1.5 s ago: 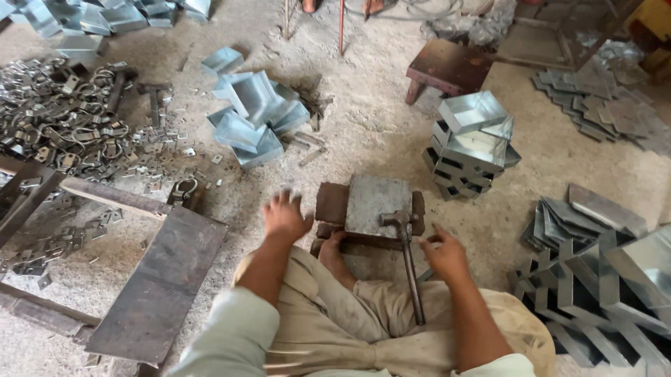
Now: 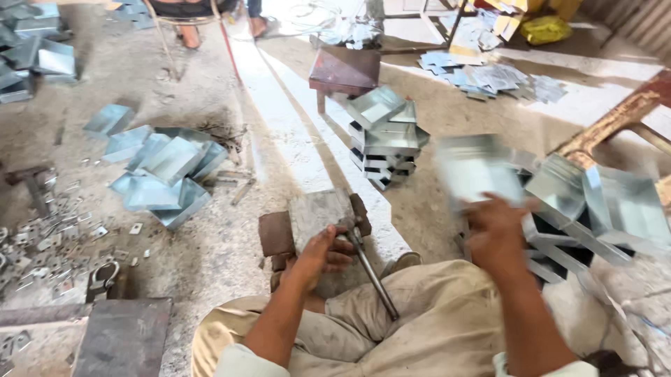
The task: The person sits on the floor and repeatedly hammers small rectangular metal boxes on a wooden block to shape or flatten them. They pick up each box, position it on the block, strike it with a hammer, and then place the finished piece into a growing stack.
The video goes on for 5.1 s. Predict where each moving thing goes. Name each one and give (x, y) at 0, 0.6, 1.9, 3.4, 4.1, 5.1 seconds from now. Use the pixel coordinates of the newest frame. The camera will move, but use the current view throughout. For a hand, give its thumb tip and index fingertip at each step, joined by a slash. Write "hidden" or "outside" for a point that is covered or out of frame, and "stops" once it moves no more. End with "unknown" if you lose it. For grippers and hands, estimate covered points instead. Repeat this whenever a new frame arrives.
ball-peen hammer: (364, 258) (362, 260) (365, 227) (335, 202) (383, 189) (334, 207)
shallow rectangular metal box: (478, 174) (281, 236) (304, 233) (329, 221) stops
left hand: (330, 226)/(344, 230) (261, 231)/(253, 217) (303, 229)/(307, 221) (312, 222)/(307, 217) stops
right hand: (475, 220)/(465, 217) (352, 257)/(363, 226) (369, 239)/(363, 215) (343, 216)/(338, 193) (386, 207)/(391, 184) (341, 217)/(334, 198)

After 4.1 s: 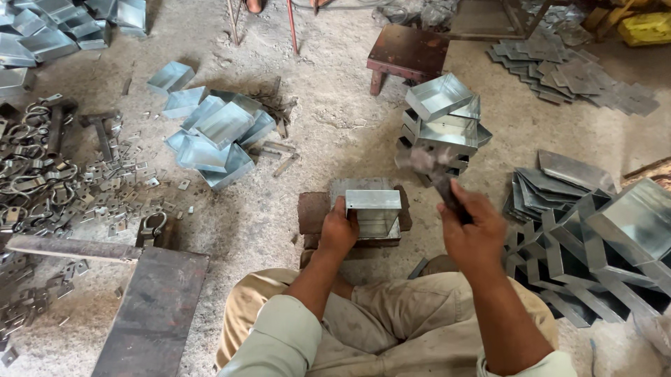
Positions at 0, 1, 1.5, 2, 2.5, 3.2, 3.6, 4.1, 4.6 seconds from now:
ball-peen hammer: (442, 186) (389, 197) (388, 207) (439, 238) (412, 251) (456, 226) (486, 229) (419, 231) (469, 203)
shallow rectangular metal box: (373, 213) (371, 214) (370, 217) (359, 215) (354, 227) (359, 207) (359, 203) (358, 203) (334, 238)
left hand: (353, 210)/(350, 202) (352, 212)/(347, 204) (351, 211)/(344, 205) (339, 211)/(334, 208) (353, 214)/(347, 201) (374, 239)/(335, 182) (373, 238)/(339, 183) (371, 240)/(332, 183) (342, 222)/(341, 233)
right hand: (441, 206)/(451, 183) (393, 209)/(389, 189) (398, 219)/(397, 199) (433, 237)/(434, 226) (405, 245)/(403, 239) (452, 239)/(468, 218) (467, 243)/(477, 229) (421, 246)/(428, 223) (450, 220)/(462, 202)

